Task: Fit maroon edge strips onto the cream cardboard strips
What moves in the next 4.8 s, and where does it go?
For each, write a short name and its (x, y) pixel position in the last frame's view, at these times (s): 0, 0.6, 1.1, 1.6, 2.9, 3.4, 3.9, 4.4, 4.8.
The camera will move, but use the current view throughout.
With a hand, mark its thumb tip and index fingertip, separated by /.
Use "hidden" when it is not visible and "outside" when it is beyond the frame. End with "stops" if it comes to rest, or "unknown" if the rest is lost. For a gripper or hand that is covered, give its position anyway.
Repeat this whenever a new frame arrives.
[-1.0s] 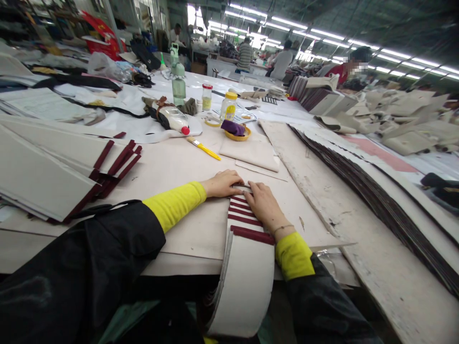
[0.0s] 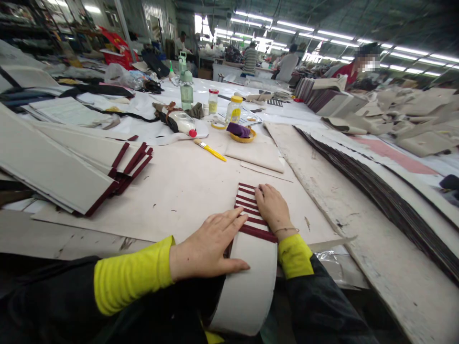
thin stack of cream and maroon strips: (251, 263) (250, 257) (251, 258) (250, 258) (231, 212) (232, 215) (235, 207) (249, 205) (236, 224)
left hand: (249, 269)/(248, 216) (246, 264)/(239, 213) (247, 267)/(243, 217) (247, 267)/(249, 225) (82, 171)/(112, 171) (92, 163)/(119, 165) (123, 169)/(157, 185) (167, 229)/(168, 188) (135, 228)/(153, 200)
right hand: (257, 190)/(256, 186) (277, 196)/(263, 193) (266, 222)/(262, 203) (269, 222)/(263, 206) (271, 225)/(266, 203) (260, 229)/(259, 204) (242, 219)/(243, 185) (243, 211)/(247, 173) (238, 238)/(225, 207)

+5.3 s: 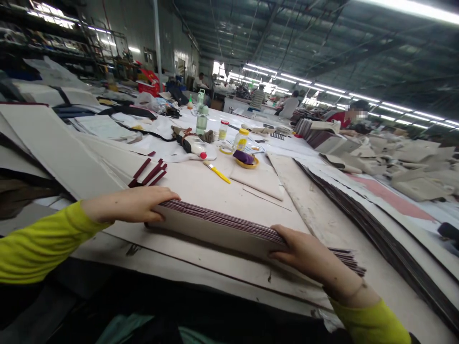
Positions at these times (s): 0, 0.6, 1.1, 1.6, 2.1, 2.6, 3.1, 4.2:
thin stack of cream and maroon strips: (240, 235) (254, 214) (247, 211) stops
thick stack of cream and maroon strips: (68, 153) (68, 153) (82, 167) (76, 176) (59, 182) (105, 205) (171, 224) (208, 228)
left hand: (161, 217)/(179, 204) (152, 199)/(159, 183) (66, 182)/(57, 174) (60, 184)/(61, 176) (47, 186)/(47, 182) (49, 198)/(49, 194) (96, 220)/(43, 186) (200, 239)/(218, 210)
right hand: (276, 251)/(270, 236) (265, 232)/(265, 222) (162, 166)/(171, 160) (104, 160)/(124, 162) (39, 183)/(71, 166) (141, 215)/(132, 176) (249, 249)/(239, 213) (327, 284)/(358, 259)

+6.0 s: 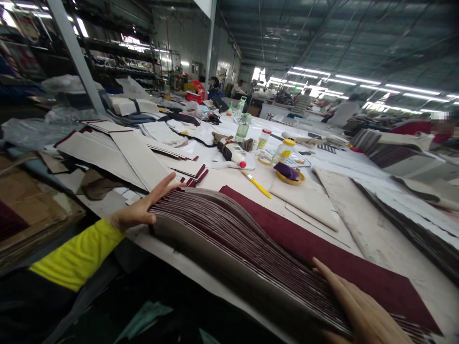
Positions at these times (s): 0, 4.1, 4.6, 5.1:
thin stack of cream and maroon strips: (316, 248) (316, 248) (316, 248) (263, 233)
thick stack of cream and maroon strips: (247, 253) outside outside hidden
left hand: (155, 215)/(175, 174) outside unknown

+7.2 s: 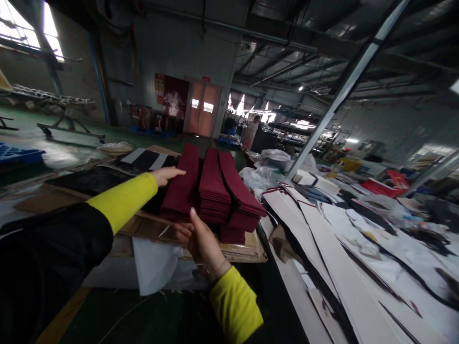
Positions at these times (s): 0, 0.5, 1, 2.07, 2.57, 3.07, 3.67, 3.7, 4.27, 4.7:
loose stack of cream and maroon strips: (326, 253) (326, 253) (326, 253) (319, 255) (329, 255) (348, 279) (328, 272) (328, 271) (334, 276) (340, 284)
left hand: (189, 170)/(189, 172) (190, 179)/(187, 179) (286, 283)/(290, 271) (328, 270)/(321, 261) unknown
right hand: (188, 220)/(183, 220) (209, 309)/(202, 282) (376, 304)/(390, 326) (355, 252)/(357, 249) outside/(454, 280) (359, 283)/(351, 282) (354, 255)/(355, 253) (355, 257)/(355, 254) (363, 266)/(357, 265) (438, 247)/(428, 242)

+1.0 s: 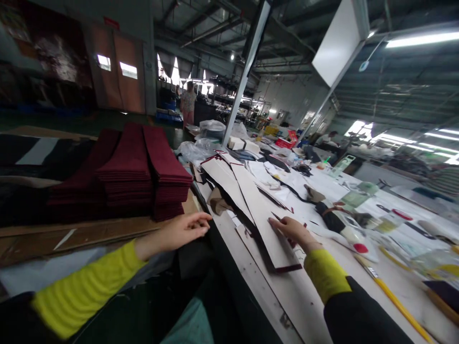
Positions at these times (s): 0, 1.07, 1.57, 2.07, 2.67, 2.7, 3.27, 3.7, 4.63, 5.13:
loose stack of cream and maroon strips: (252, 205) (244, 199) (248, 197) (256, 208) (249, 209) (250, 208) (251, 210) (253, 214) (250, 211) (250, 209)
left hand: (207, 232)/(213, 221) (248, 209)/(244, 204) unknown
right hand: (271, 217)/(278, 226) (264, 190)/(266, 187) (307, 188)/(302, 187) (260, 209)/(258, 210) (264, 192)/(265, 191) (265, 193)/(265, 191) (266, 197)/(264, 197) (293, 170)/(292, 168) (311, 100)/(286, 114) (256, 197)/(253, 199)

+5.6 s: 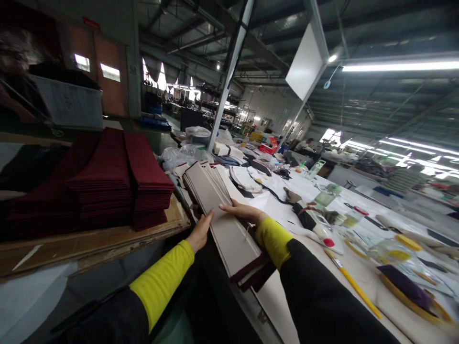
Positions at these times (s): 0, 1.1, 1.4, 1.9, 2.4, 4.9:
loose stack of cream and maroon strips: (226, 220) outside outside outside outside hidden
left hand: (213, 209)/(214, 208) outside outside outside outside (317, 332)/(323, 322)
right hand: (222, 205)/(224, 199) outside outside unknown

